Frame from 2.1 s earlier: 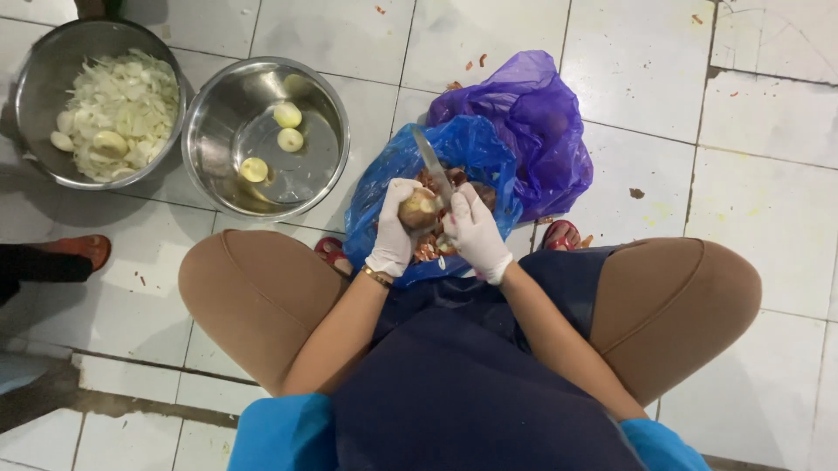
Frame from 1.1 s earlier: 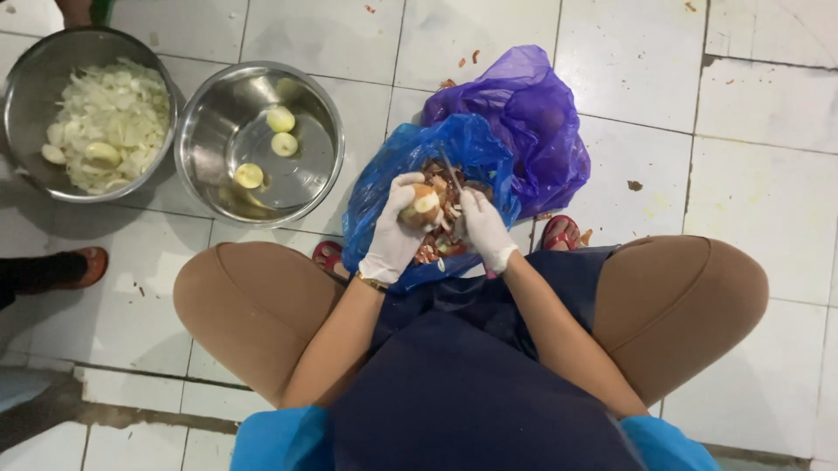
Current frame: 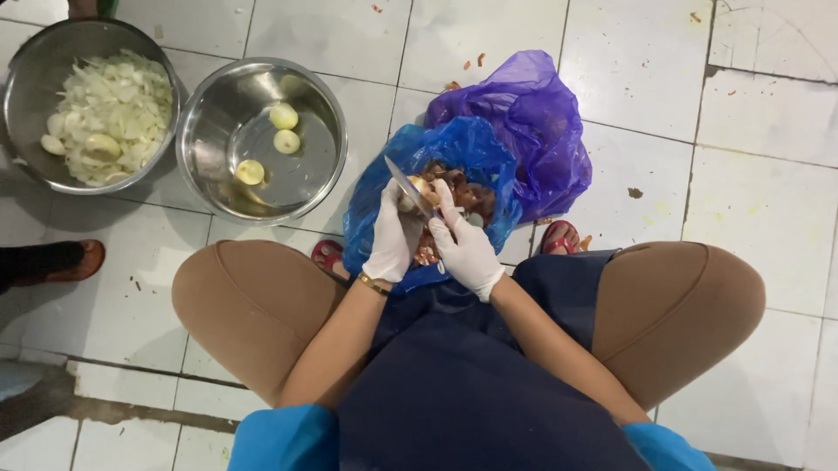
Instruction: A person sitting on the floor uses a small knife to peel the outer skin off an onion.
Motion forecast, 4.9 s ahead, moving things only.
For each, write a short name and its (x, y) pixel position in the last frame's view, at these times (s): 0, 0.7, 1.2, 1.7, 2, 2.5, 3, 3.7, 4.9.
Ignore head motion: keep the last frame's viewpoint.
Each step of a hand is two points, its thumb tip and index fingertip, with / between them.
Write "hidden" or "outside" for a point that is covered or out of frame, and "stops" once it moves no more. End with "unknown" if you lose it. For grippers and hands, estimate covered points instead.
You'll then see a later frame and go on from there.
yellow onion: (411, 196) (416, 203) (413, 201) (418, 206) (411, 209) (419, 209) (415, 213) (431, 218) (411, 200)
knife with pink handle: (424, 205) (458, 185) (429, 198) (443, 195) (424, 210) (431, 206) (440, 202) (457, 213) (460, 204)
left hand: (399, 184)/(415, 186) (404, 185)/(420, 182) (406, 184)/(413, 183) (409, 182)/(408, 190) (399, 178)/(406, 193) (414, 188)/(411, 191) (432, 197)/(421, 199) (431, 195)/(427, 204) (398, 184)/(414, 186)
right hand: (429, 223)/(433, 183) (461, 193)/(457, 169) (442, 213)/(445, 185) (449, 202)/(444, 202) (433, 213)/(437, 197) (435, 215)/(441, 183) (434, 215)/(458, 197) (461, 196)/(451, 206) (462, 200)/(468, 177)

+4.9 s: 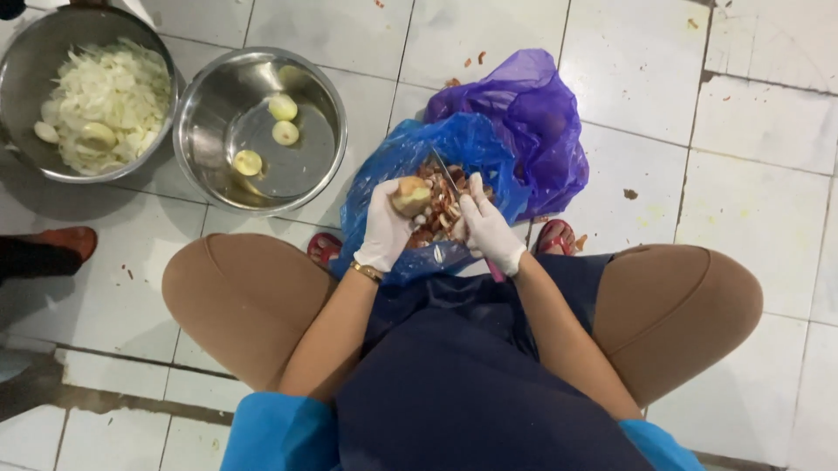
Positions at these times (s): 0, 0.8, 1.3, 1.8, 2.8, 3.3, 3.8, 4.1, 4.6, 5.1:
knife with pink handle: (460, 201) (428, 203) (446, 184) (478, 167) (419, 203) (418, 203) (425, 198) (422, 202) (422, 200) (455, 195)
left hand: (399, 180)/(415, 182) (414, 196)/(420, 182) (425, 202)/(427, 178) (428, 199)/(425, 182) (405, 185)/(410, 179) (404, 187)/(408, 180) (405, 181)/(408, 173) (410, 185)/(410, 169) (416, 190)/(415, 174) (417, 195)/(418, 178)
right hand: (462, 197)/(468, 175) (430, 218)/(425, 189) (448, 198)/(446, 172) (472, 182)/(473, 154) (419, 215)/(423, 183) (422, 213)/(428, 178) (422, 209)/(432, 169) (422, 218)/(430, 179) (423, 218)/(427, 185) (455, 199)/(450, 173)

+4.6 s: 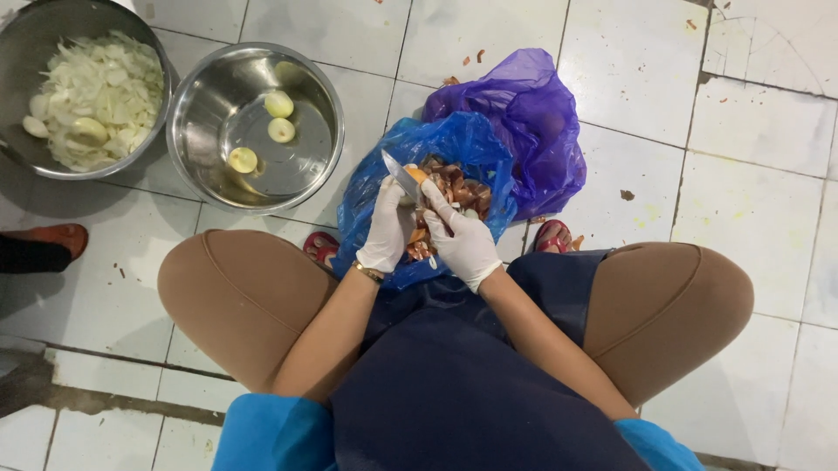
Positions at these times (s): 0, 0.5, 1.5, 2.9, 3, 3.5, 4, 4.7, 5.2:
knife with pink handle: (420, 198) (455, 193) (467, 194) (446, 192) (456, 185) (451, 189) (424, 195) (421, 198) (447, 193)
left hand: (415, 187)/(413, 170) (415, 192)/(417, 175) (409, 200)/(414, 161) (431, 199)/(415, 170) (421, 192)/(417, 170) (396, 179)/(390, 169) (415, 196)/(397, 174) (416, 201)/(401, 179) (419, 205)/(404, 178)
right hand: (421, 216)/(426, 182) (454, 197)/(449, 170) (467, 192)/(461, 176) (454, 192)/(445, 177) (460, 193)/(455, 174) (453, 196)/(446, 185) (428, 204)/(429, 180) (423, 208)/(426, 174) (454, 195)/(446, 172)

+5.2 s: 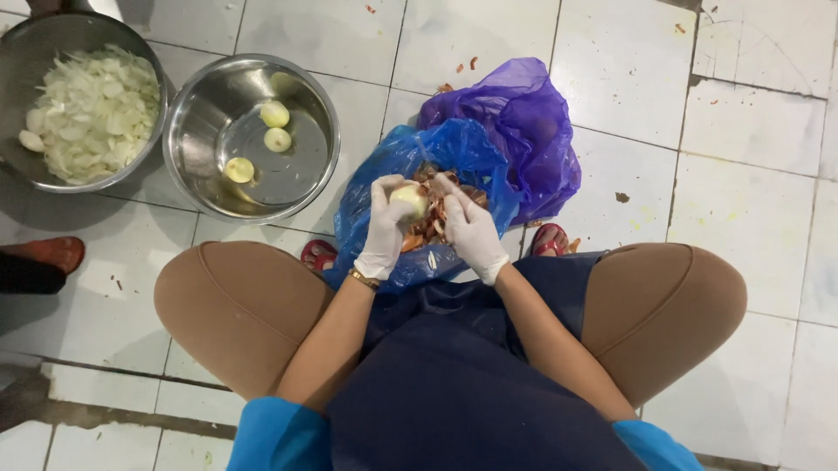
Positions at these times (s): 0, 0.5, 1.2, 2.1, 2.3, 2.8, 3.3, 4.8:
knife with pink handle: (443, 199) (416, 203) (416, 207) (421, 197) (428, 202) (418, 200) (427, 195) (430, 201)
left hand: (415, 211)/(399, 185) (420, 213)/(404, 183) (423, 222)/(408, 168) (414, 214)/(399, 176) (413, 217)/(398, 179) (417, 208)/(407, 182) (411, 206)/(406, 185) (400, 194)/(402, 189)
right hand: (449, 200)/(441, 178) (421, 216)/(417, 185) (419, 219)/(416, 188) (430, 204)/(429, 193) (435, 203)/(430, 185) (424, 215)/(428, 179) (435, 208)/(433, 181) (439, 212)/(434, 185)

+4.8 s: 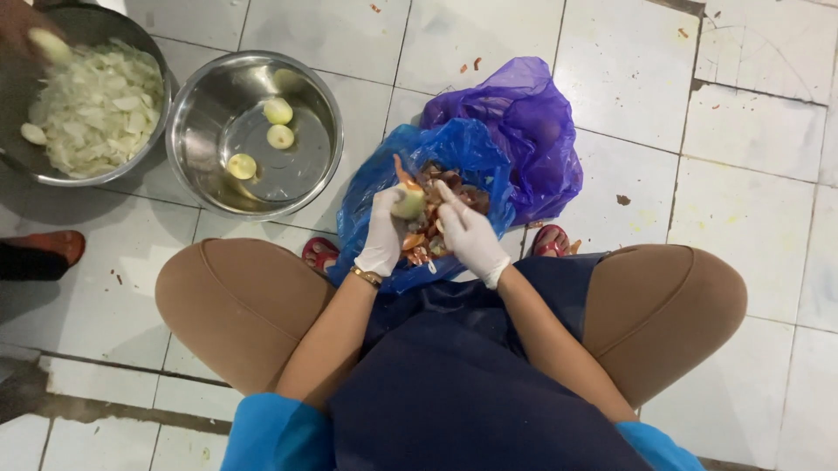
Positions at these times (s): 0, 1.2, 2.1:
knife with pink handle: (435, 200) (427, 201) (462, 198)
right hand: (444, 212)/(439, 185) (434, 216)/(435, 195) (463, 193)/(450, 198)

